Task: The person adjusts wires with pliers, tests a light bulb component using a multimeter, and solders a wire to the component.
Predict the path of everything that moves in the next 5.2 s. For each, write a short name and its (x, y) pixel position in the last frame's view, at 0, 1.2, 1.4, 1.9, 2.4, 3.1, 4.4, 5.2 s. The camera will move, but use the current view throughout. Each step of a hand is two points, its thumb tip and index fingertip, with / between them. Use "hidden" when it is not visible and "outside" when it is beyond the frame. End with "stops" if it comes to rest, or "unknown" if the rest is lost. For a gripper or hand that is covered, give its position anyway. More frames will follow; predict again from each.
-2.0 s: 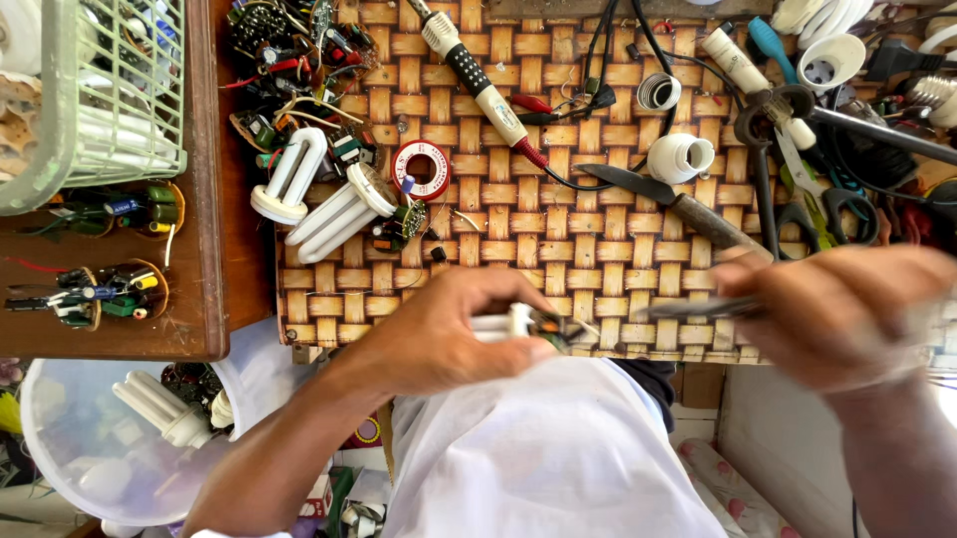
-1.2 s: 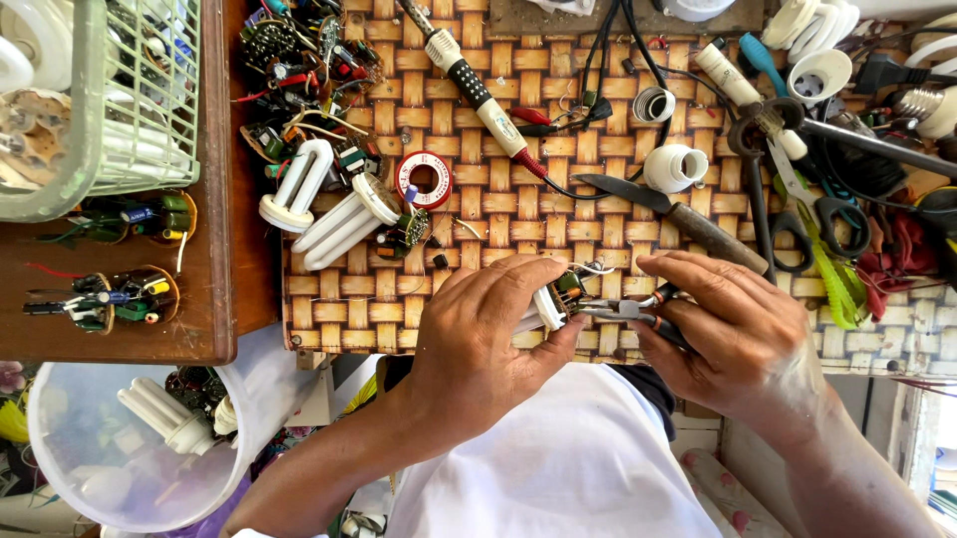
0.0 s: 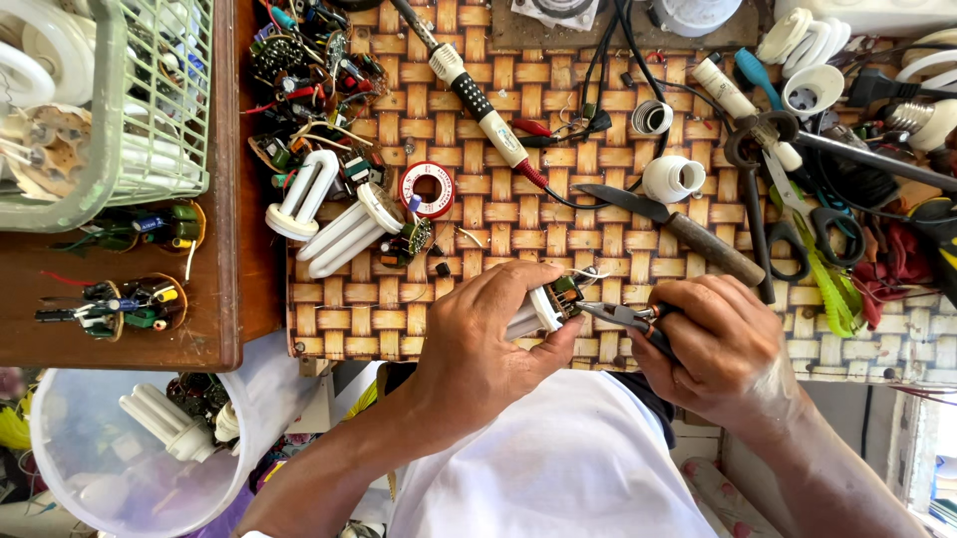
white compact fluorescent bulb tube: (534, 314) (523, 288) (531, 294) (556, 303) (550, 309) (530, 322) (542, 323) (568, 353)
small round circuit board with wires: (565, 294) (556, 268) (572, 273) (618, 291) (615, 279) (593, 280) stops
dark-handled needle-nose pliers: (636, 318) (667, 282) (653, 270) (641, 256) (637, 258) (644, 269) (673, 277) (632, 323)
left hand: (571, 320)/(557, 275) (567, 293)/(548, 245) (581, 302)/(570, 253) (603, 327)/(591, 245) (538, 283)/(582, 267) (524, 306)/(574, 320) (540, 307)/(572, 319) (572, 326)/(593, 356)
right hand: (631, 330)/(675, 335) (657, 292)/(678, 299) (626, 291)/(668, 280) (641, 289)/(636, 266) (631, 274)/(639, 254) (629, 295)/(649, 280) (684, 295)/(688, 282) (633, 339)/(643, 328)

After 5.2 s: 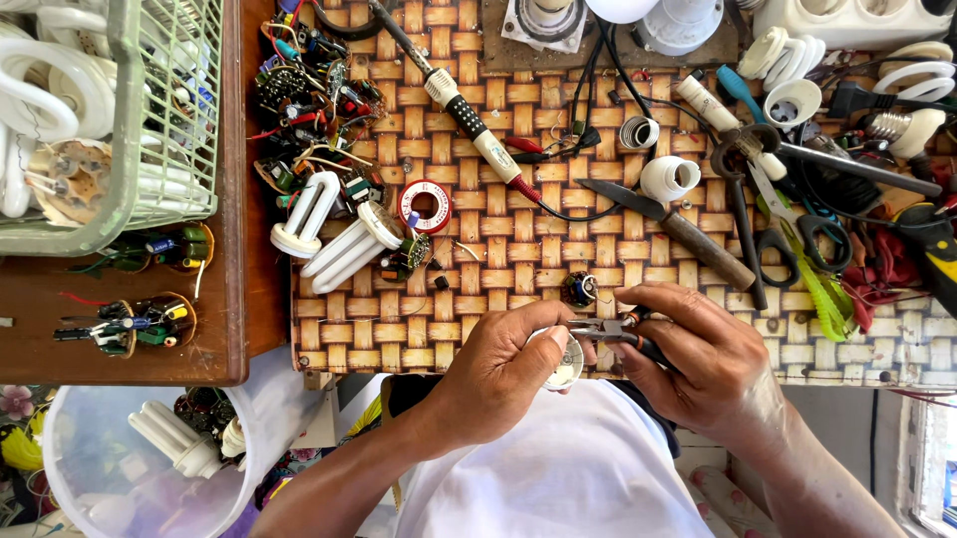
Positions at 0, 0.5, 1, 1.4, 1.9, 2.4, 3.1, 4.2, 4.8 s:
white compact fluorescent bulb tube: (559, 359) (561, 352) (571, 347) (560, 345) (555, 346) (556, 343) (551, 340) (547, 334) (539, 328)
dark-handled needle-nose pliers: (621, 329) (620, 328) (634, 317) (682, 307) (630, 328) (631, 331) (629, 322) (626, 329) (626, 322)
left hand: (562, 333)/(583, 362) (561, 329)/(581, 351) (577, 316)/(597, 349) (560, 323)/(585, 347) (569, 330)/(578, 344) (584, 330)/(589, 336) (563, 332)/(581, 337) (573, 320)/(571, 326) (563, 320)/(572, 324)
right hand: (621, 344)/(632, 334) (615, 339)/(643, 344) (635, 326)/(648, 342) (658, 312)/(666, 321) (630, 343)/(645, 341) (627, 339)/(642, 353) (622, 335)/(642, 340) (623, 338)/(632, 354) (624, 336)/(637, 338)

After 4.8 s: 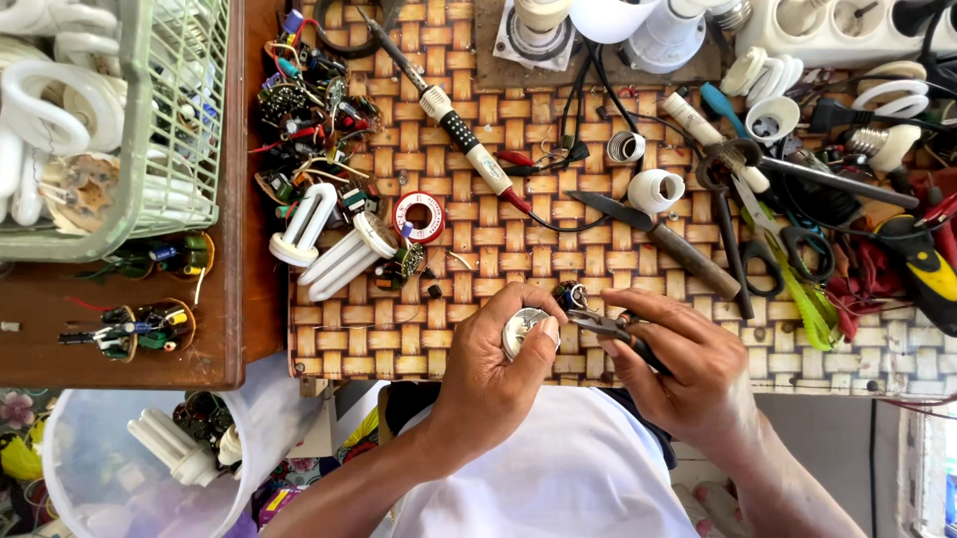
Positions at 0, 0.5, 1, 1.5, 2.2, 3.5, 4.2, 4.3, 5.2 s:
white compact fluorescent bulb tube: (528, 333) (531, 339) (548, 338) (545, 344) (926, 257) outside outside outside outside
dark-handled needle-nose pliers: (615, 329) (612, 332) (623, 334) (686, 280) hidden (708, 291) stops
left hand: (551, 326)/(559, 330) (559, 331)/(559, 336) (577, 324)/(569, 340) (567, 328)/(572, 337) outside/(956, 253) outside outside outside outside
right hand: (610, 342)/(623, 344) (607, 344)/(624, 348) (622, 340)/(635, 357) (675, 305)/(683, 295) (864, 297)/(898, 286) outside outside outside outside

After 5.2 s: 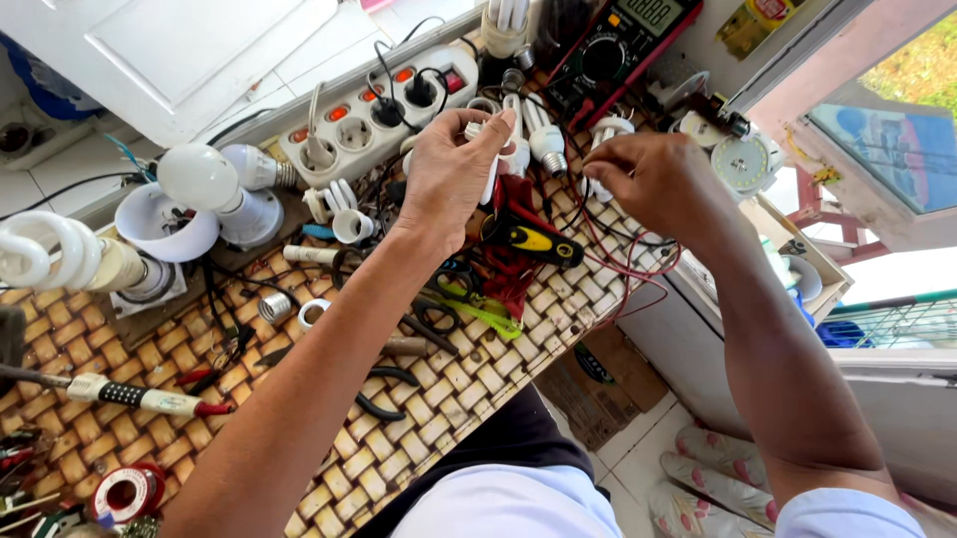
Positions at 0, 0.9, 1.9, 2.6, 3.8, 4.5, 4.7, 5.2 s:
white compact fluorescent bulb tube: (484, 155) (383, 201) (385, 193) (385, 201) (425, 214) (434, 203) (418, 202) (419, 209)
left hand: (510, 111)/(499, 128) (396, 159)/(392, 164) (400, 152)/(395, 158) (400, 165)/(399, 166) (432, 190)/(434, 186) (452, 173)/(452, 182) (429, 170)/(430, 170) (429, 185)/(428, 185)
right hand: (589, 172)/(583, 166) (529, 176)/(508, 164) (461, 200)/(476, 187) (478, 196)/(488, 189) (460, 207)/(462, 188) (496, 177)/(492, 161) (537, 168)/(533, 167) (525, 217)/(527, 205)

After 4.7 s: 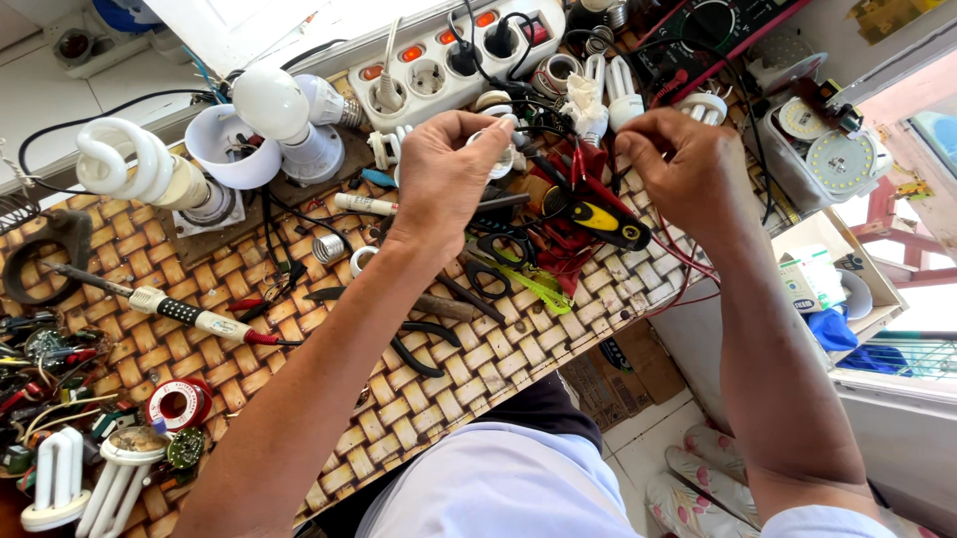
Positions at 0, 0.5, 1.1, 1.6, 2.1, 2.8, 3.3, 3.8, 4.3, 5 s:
white compact fluorescent bulb tube: (492, 154) (490, 162) (512, 173) (514, 174) (511, 165) (510, 155) (506, 164) (504, 170) (482, 153) (489, 161)
black multimeter probe with clip: (544, 169) (546, 173) (555, 171) (564, 168) (561, 159) (546, 156) (540, 168) (534, 154) (543, 162) (533, 161)
red multimeter probe with clip: (579, 166) (577, 166) (594, 162) (587, 167) hidden hidden (549, 154) (544, 154) (540, 154) (551, 164)
left hand: (510, 120)/(509, 121) (505, 137)/(504, 137) (536, 149)/(535, 148) (538, 152)/(537, 150) (538, 141)/(539, 137) (526, 121)/(533, 123) (520, 133)/(523, 132) (518, 143)/(521, 142) (494, 138)/(520, 142) (503, 151)/(519, 152)
right hand: (623, 134)/(618, 133) (593, 186)/(596, 173) (618, 155)/(595, 145) (563, 158)/(553, 133) (561, 132)/(545, 117) (554, 150)/(545, 134) (554, 157)/(546, 147) (525, 160)/(518, 135) (542, 169)/(541, 156) (530, 169)/(532, 151)

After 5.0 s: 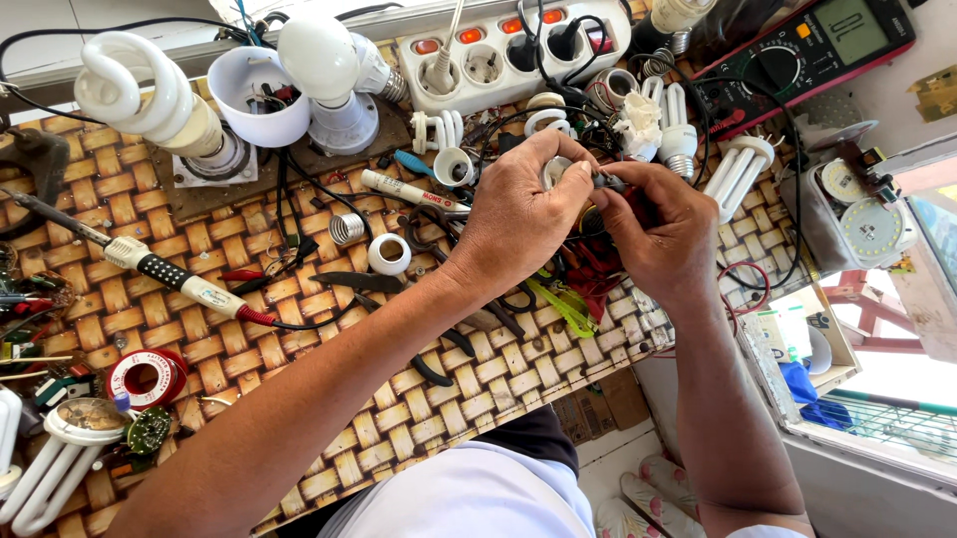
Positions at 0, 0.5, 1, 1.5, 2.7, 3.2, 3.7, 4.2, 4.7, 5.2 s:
white compact fluorescent bulb tube: (561, 173) (548, 167) (542, 164) (523, 167) (401, 167) (396, 170) (394, 177) (380, 185) stops
small round circuit board with wires: (353, 387) (353, 387) (353, 387) (353, 387) (353, 387) (353, 387) (353, 387) (353, 387) (351, 375) (329, 389)
black multimeter probe with clip: (609, 182) (601, 185) (598, 188) (613, 153) (532, 176) (532, 176) (532, 176) (532, 176) (532, 176) hidden
red multimeter probe with clip: (621, 188) (621, 193) (625, 190) (596, 164) (602, 203) (602, 203) (602, 203) (602, 203) (602, 203) hidden
left hand: (580, 166)/(594, 170) (583, 154)/(589, 162) (578, 152)/(583, 161) (575, 150)/(557, 176) (235, 228)/(248, 226) (250, 250)/(259, 244) (258, 250)/(267, 245) (242, 325)/(257, 315) (267, 415)/(293, 370) (272, 442)/(266, 385)
right hand: (599, 189)/(605, 171) (631, 192)/(615, 168) (632, 189)/(626, 158) (605, 168)/(621, 146) (412, 191)/(432, 166) (400, 189)/(419, 159) (403, 198)/(415, 163) (317, 427)/(290, 393) (317, 395)/(317, 375) (288, 398)/(282, 387)

